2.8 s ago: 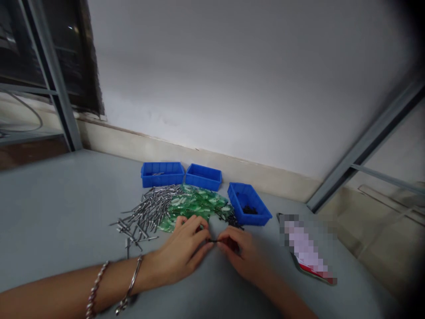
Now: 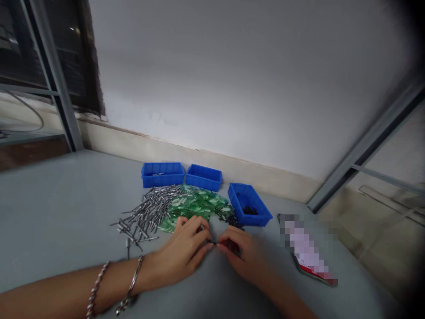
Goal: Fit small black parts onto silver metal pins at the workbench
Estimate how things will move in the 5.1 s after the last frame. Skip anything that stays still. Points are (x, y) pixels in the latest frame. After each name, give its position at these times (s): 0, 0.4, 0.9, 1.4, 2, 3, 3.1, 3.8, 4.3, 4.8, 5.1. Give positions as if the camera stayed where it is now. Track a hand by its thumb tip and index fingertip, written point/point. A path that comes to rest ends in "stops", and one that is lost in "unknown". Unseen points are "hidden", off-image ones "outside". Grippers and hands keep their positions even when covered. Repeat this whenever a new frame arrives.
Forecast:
small black screw-like part: (214, 243) (215, 241) (256, 210) hidden hidden hidden hidden hidden hidden hidden hidden
small black screw-like part: hidden hidden hidden hidden hidden (230, 237) (230, 237) (220, 238) (217, 248) stops
left hand: (208, 244)/(211, 247) (207, 242)/(213, 240) (205, 241)/(213, 236) (205, 242)/(213, 237) (204, 242)/(212, 237) (202, 242)/(212, 239) (202, 243)/(212, 239) (206, 243)/(214, 238) (209, 245)/(213, 247) stops
right hand: (219, 245)/(219, 249) (221, 241)/(219, 248) (258, 212)/(256, 211) (257, 212)/(258, 208) (244, 232)/(242, 229) (242, 233)/(240, 235) (241, 233)/(239, 234) (226, 243)/(223, 243) (222, 252)/(218, 250) (219, 249)/(216, 250) (219, 249)/(216, 249)

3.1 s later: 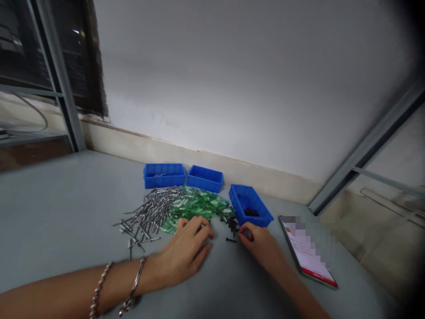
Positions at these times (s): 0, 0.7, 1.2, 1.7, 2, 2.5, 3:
small black screw-like part: (231, 240) (221, 240) (218, 249) (217, 247) (217, 247) (217, 246) (219, 249)
left hand: (204, 244)/(214, 240) (208, 245)/(215, 240) (210, 247)/(214, 249) (209, 246)/(213, 246) (210, 246)/(213, 249) stops
right hand: (242, 235)/(240, 235) (228, 244)/(225, 244) (224, 253)/(220, 251) (221, 250)/(217, 252) (220, 251)/(217, 250) (220, 249)/(217, 251) (219, 254)/(216, 250)

